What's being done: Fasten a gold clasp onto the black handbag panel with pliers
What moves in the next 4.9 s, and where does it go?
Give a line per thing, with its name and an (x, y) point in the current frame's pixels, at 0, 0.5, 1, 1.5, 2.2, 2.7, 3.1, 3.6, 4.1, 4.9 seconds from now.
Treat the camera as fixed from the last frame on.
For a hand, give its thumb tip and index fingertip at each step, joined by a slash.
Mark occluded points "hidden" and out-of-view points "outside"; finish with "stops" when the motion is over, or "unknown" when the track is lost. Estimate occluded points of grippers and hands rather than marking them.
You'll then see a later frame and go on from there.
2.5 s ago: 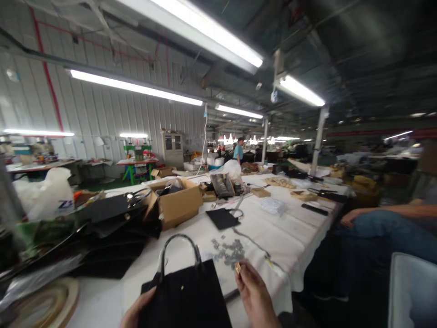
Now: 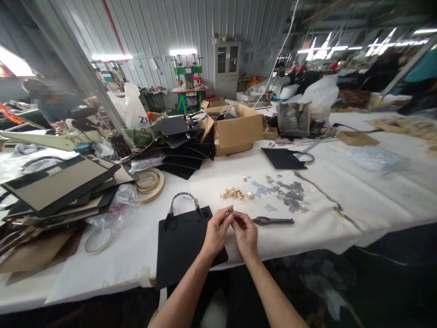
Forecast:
gold clasp: (231, 211) (226, 214) (224, 219) (226, 220) (228, 222) (221, 227) (215, 232) (189, 223) (192, 219) (186, 221)
left hand: (231, 217)/(232, 207) (224, 219)/(228, 211) (225, 220)/(226, 215) (225, 221)/(226, 219) (227, 225)/(229, 220) (227, 233)/(229, 223) (203, 247)/(199, 231) (175, 232)/(161, 222) (168, 227)/(178, 227) (165, 225)/(180, 227)
right hand: (231, 219)/(232, 215) (229, 221)/(228, 216) (226, 222)/(227, 220) (227, 223)/(229, 225) (230, 221)/(229, 222) (232, 220)/(225, 220) (215, 236)/(215, 225) (190, 221)/(191, 219) (193, 218)/(195, 215) (190, 220)/(187, 218)

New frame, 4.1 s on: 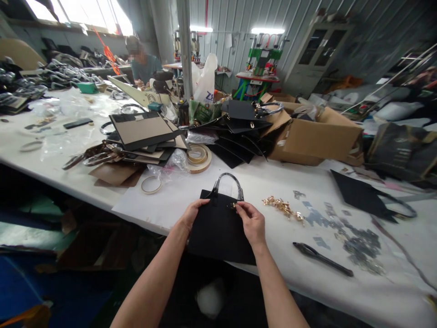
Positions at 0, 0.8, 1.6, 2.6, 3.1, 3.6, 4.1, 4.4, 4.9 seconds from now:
black handbag panel with handle: (221, 230) (220, 229) (222, 228) (219, 228) (222, 238) (227, 225) (233, 234) (270, 242) (263, 255)
left hand: (209, 202)/(216, 207) (208, 199)/(219, 207) (209, 200)/(220, 207) (212, 200)/(216, 204) (223, 211)/(211, 206) (208, 189)/(204, 188) (218, 193)/(216, 191) (271, 241)/(260, 197) (225, 205)/(230, 218)
right hand: (237, 206)/(237, 204) (234, 207)/(230, 203) (228, 207)/(223, 204) (229, 210)/(231, 201) (248, 218)/(249, 210) (286, 236)/(278, 230) (250, 244)/(257, 222) (272, 290)/(265, 216) (308, 272)/(285, 266)

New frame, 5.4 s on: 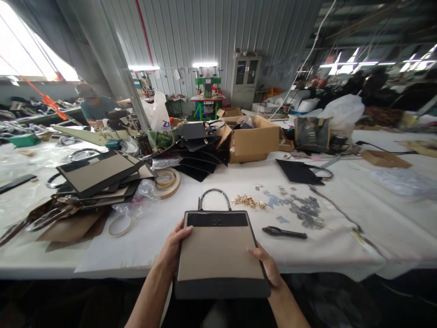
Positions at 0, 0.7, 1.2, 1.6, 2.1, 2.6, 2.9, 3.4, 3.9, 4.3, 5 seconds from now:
black handbag panel with handle: (220, 254) (216, 263) (216, 256) (211, 247) (212, 245) (214, 241) (214, 243) (214, 241) (217, 240) (220, 239) (218, 245)
small silver backing plate: hidden hidden hidden hidden hidden hidden hidden hidden hidden (324, 210) (261, 216)
left hand: (193, 229)/(195, 219) (193, 217)/(206, 216) (196, 218)/(189, 208) (185, 213)/(192, 216) (199, 215)/(192, 200) (209, 226)/(212, 217) (213, 226)/(214, 217) (208, 230)/(214, 225) unknown
right hand: (249, 247)/(240, 229) (241, 231)/(241, 217) (244, 230)/(247, 220) (235, 225)/(242, 218) (233, 223)/(244, 215) (232, 224)/(255, 213) (231, 225)/(234, 213) (224, 227)/(221, 218) (309, 213)/(303, 208) (325, 211)/(322, 208) unknown

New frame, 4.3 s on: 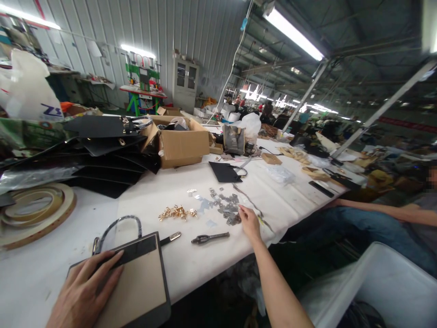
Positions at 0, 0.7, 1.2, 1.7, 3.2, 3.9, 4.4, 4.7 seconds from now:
black handbag panel with handle: (130, 284) (124, 299) (116, 315) (115, 317) (115, 318) (118, 303) (119, 300) (116, 305)
small silver backing plate: (240, 208) (186, 232) (114, 265) (114, 264) (114, 269) stops
left hand: (118, 274)/(122, 254) (123, 272)/(119, 254) (122, 275)/(114, 258) (121, 277)/(113, 258) (117, 280)/(116, 267) (117, 271)/(113, 261) (119, 275)/(115, 266) (116, 279)/(120, 267)

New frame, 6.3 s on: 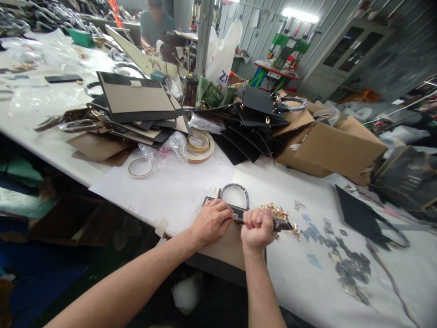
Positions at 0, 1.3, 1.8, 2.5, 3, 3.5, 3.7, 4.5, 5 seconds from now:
black pliers: (264, 221) (264, 210) (254, 201) (251, 210) (257, 224) (250, 227) (253, 215) (247, 211) (255, 212)
right hand: (265, 209)/(259, 225) (267, 192)/(264, 209) (254, 183)/(255, 201) (248, 202)/(251, 217) (259, 210)/(257, 227) (249, 212)/(246, 227) (254, 201)/(253, 219) (254, 195)/(254, 214) (256, 195)/(255, 214)

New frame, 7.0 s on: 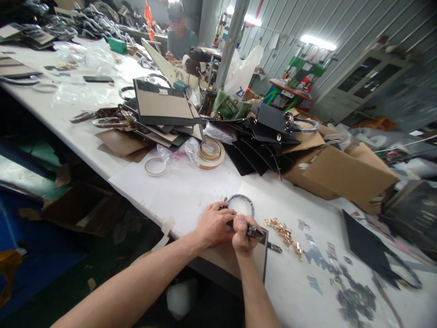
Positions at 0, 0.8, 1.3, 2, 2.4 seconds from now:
black handbag panel with handle: (227, 255) (226, 253) (230, 253) (238, 256) (238, 258)
black pliers: hidden (258, 224) (290, 244) (333, 325) (313, 297)
left hand: (237, 234)/(239, 222) (238, 237)/(240, 219) (239, 238)/(241, 218) (221, 201)/(223, 196) (158, 201)/(157, 197)

